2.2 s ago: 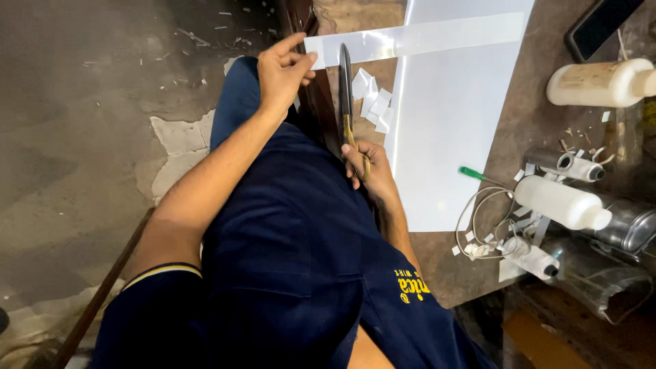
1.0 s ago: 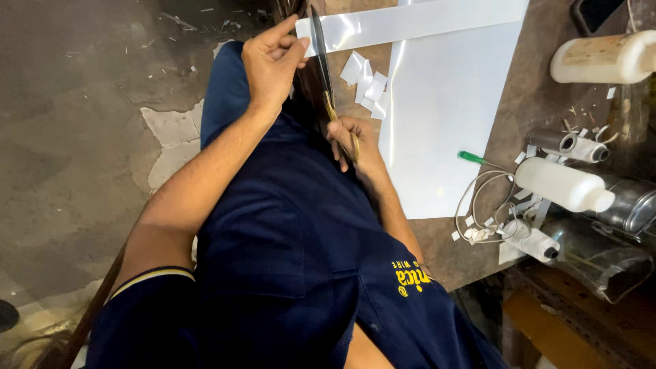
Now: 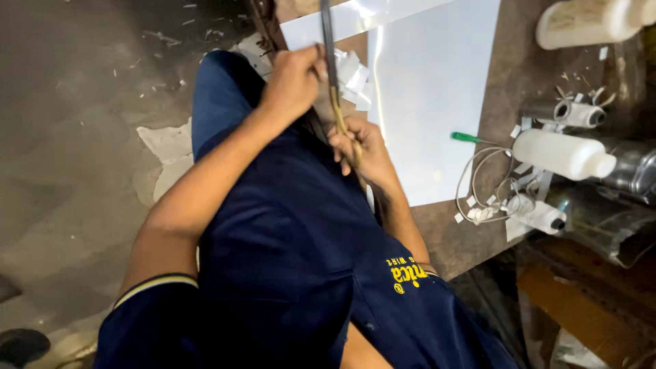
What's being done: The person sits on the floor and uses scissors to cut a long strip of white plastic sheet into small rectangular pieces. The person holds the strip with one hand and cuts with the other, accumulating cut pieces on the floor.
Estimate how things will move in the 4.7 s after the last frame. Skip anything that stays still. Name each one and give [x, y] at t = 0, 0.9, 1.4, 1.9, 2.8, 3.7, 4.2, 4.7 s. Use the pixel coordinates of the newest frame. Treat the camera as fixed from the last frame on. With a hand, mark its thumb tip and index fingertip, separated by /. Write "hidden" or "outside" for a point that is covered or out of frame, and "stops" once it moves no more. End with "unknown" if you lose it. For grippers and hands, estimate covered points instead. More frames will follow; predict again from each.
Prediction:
large scissors with brass handles: [334, 87] [322, 102] [325, 118] [309, 92] [332, 89] [327, 98] [329, 101] [345, 118]
small white plastic rectangle: [281, 39] [276, 38] [279, 34] [282, 35] [317, 59] [280, 31] stops
left hand: [315, 64]/[323, 59] [278, 44]/[266, 18] [279, 39]/[268, 14] [282, 41]/[272, 15] [312, 68]/[318, 41] [280, 41]/[267, 15] stops
right hand: [331, 134]/[331, 140] [326, 139]/[327, 153] [354, 149]/[335, 163] [320, 123]/[316, 141] [325, 134]/[327, 142] [327, 136]/[325, 147] [332, 137]/[328, 148] [375, 150]/[345, 160]

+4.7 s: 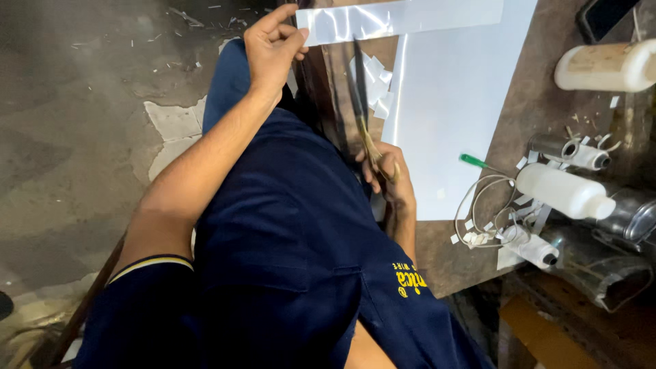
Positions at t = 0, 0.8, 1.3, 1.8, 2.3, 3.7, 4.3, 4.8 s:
large scissors with brass handles: [362, 116] [327, 82] [326, 82] [330, 84] [346, 84] [337, 110] [323, 80] [327, 81]
long white plastic strip: [400, 17] [401, 14] [402, 14] [404, 18] [399, 14] [363, 14] [368, 14] [371, 17]
small white plastic rectangle: [304, 25] [305, 25] [305, 26] [310, 27] [326, 55] [298, 16] [299, 16] [303, 17]
left hand: [304, 32]/[297, 6] [307, 33]/[298, 5] [307, 34]/[298, 7] [310, 35]/[302, 10] [318, 49]/[330, 39] [299, 21]/outside [300, 22]/outside [306, 27]/[305, 1]
right hand: [389, 151]/[357, 159] [338, 115]/[327, 131] [324, 122]/[328, 134] [326, 123]/[331, 134] [345, 126]/[341, 138] [364, 141]/[343, 155] [327, 112]/[326, 129] [324, 118]/[329, 131]

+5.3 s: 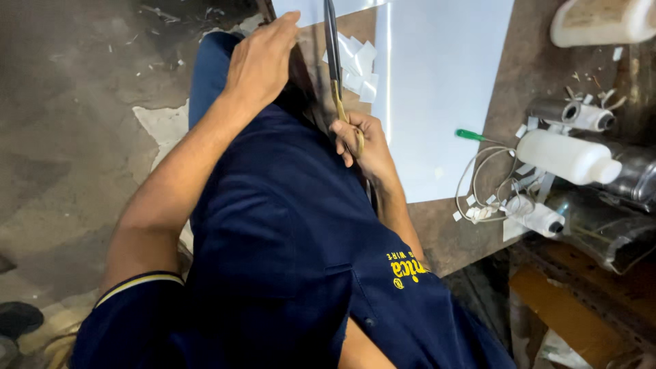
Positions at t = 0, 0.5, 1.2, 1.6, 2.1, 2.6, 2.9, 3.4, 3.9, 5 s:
large scissors with brass handles: [335, 82] [332, 88] [332, 109] [310, 79] [311, 81] [330, 80] [336, 84] [330, 85] [337, 103] [310, 78]
long white plastic strip: [343, 6] [348, 8] [340, 12] [345, 11] [346, 14] [315, 14] [315, 14] [343, 6] [332, 9] [338, 13]
small white plastic rectangle: [281, 17] [275, 16] [278, 19] [283, 17] [282, 19] [295, 32] [303, 41] [280, 12] stops
left hand: [287, 40]/[293, 24] [273, 22]/outside [276, 18]/[275, 13] [282, 19]/[280, 6] [283, 21]/[281, 7] [317, 51]/[328, 37] [285, 41]/[291, 31] [279, 20]/outside [277, 15]/[274, 3] [281, 20]/outside
right hand: [332, 120]/[333, 135] [331, 123]/[332, 138] [357, 140]/[340, 152] [328, 108]/[316, 126] [308, 119]/[317, 133] [326, 124]/[327, 133] [331, 124]/[328, 131] [326, 124]/[326, 134] [367, 136]/[342, 148] [310, 115]/[320, 128]

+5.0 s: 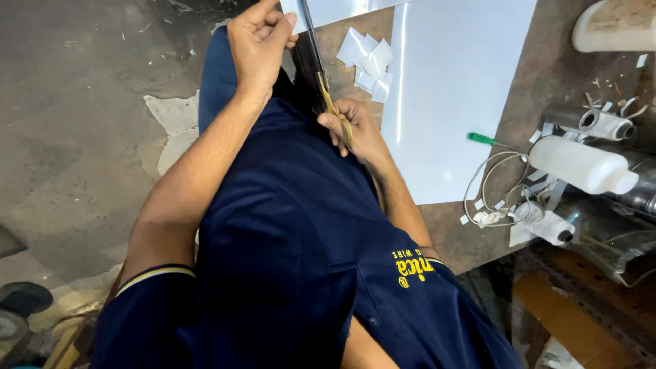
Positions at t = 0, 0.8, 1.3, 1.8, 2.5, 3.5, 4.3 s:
large scissors with brass handles: [321, 76] [342, 74] [335, 78] [340, 101] [317, 71] [387, 72] [382, 55]
long white plastic strip: [351, 8] outside outside [351, 0] [354, 1] [369, 8] [369, 8]
small white plastic rectangle: [291, 12] [291, 31] [286, 4] [286, 6] [288, 5] [326, 74] [364, 100]
left hand: [291, 16]/outside [283, 25]/[287, 14] [287, 11]/outside [285, 9]/outside [288, 9]/outside [312, 83]/[337, 34] [350, 111]/[365, 56]
right hand: [320, 115]/[330, 127] [338, 116]/[334, 122] [332, 118]/[329, 128] [368, 132]/[347, 144] [328, 105]/[321, 119] [376, 114]/[370, 121] [369, 117]/[359, 127]

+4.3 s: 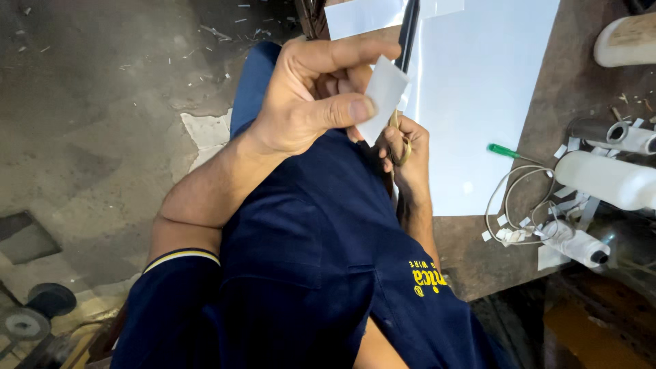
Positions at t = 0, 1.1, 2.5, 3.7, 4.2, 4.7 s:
large scissors with brass handles: [404, 64] [432, 89] [369, 95] [342, 82] [374, 80] [365, 87]
long white plastic strip: [390, 13] [390, 13] [377, 13] [376, 18] stops
small white plastic rectangle: [382, 98] [382, 75] [316, 17] [318, 20] [358, 53] [317, 42]
left hand: [368, 108]/[386, 57] [386, 88]/[403, 55] [315, 22]/[310, 0] [318, 24]/[313, 2] [351, 51]/[352, 26] [312, 37]/[315, 29]
right hand: [388, 123]/[379, 132] [421, 121]/[408, 130] [374, 128]/[364, 142] [339, 115]/[347, 131] [363, 116]/[365, 129] [360, 124]/[355, 131]

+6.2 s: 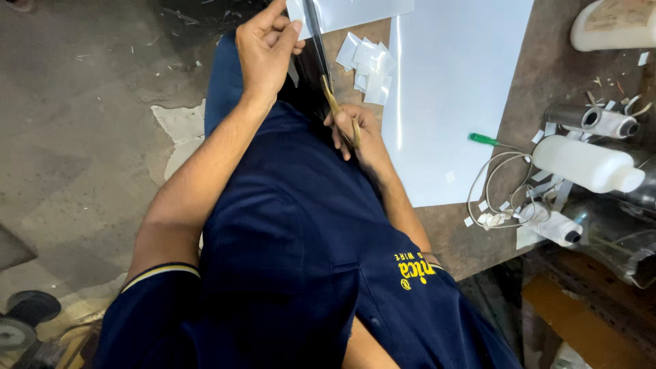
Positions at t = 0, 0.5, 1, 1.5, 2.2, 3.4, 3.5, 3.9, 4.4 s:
large scissors with brass handles: [325, 79] [326, 81] [356, 82] [349, 89] [342, 94] [320, 84] [318, 83] [318, 86] [343, 83]
long white plastic strip: [352, 12] [357, 15] [358, 17] [358, 17] [334, 17] [339, 14] [340, 14] [338, 16] [345, 15]
small white plastic rectangle: [297, 16] [300, 18] [298, 34] [296, 49] [292, 23] [290, 22] [291, 21] [289, 24] hidden
left hand: [297, 24]/outside [300, 26]/outside [342, 63]/[358, 41] [289, 44]/[291, 35] [290, 30]/[280, 2] [291, 29]/outside [291, 29]/outside [290, 31]/[281, 3] [327, 61]/[348, 46]
right hand: [339, 111]/[329, 126] [325, 121]/[329, 131] [354, 132]/[352, 131] [351, 130]/[343, 136] [345, 134]/[338, 143] [330, 118]/[320, 130] [324, 120]/[321, 130] [319, 125]/[324, 136] [338, 133]/[336, 135]

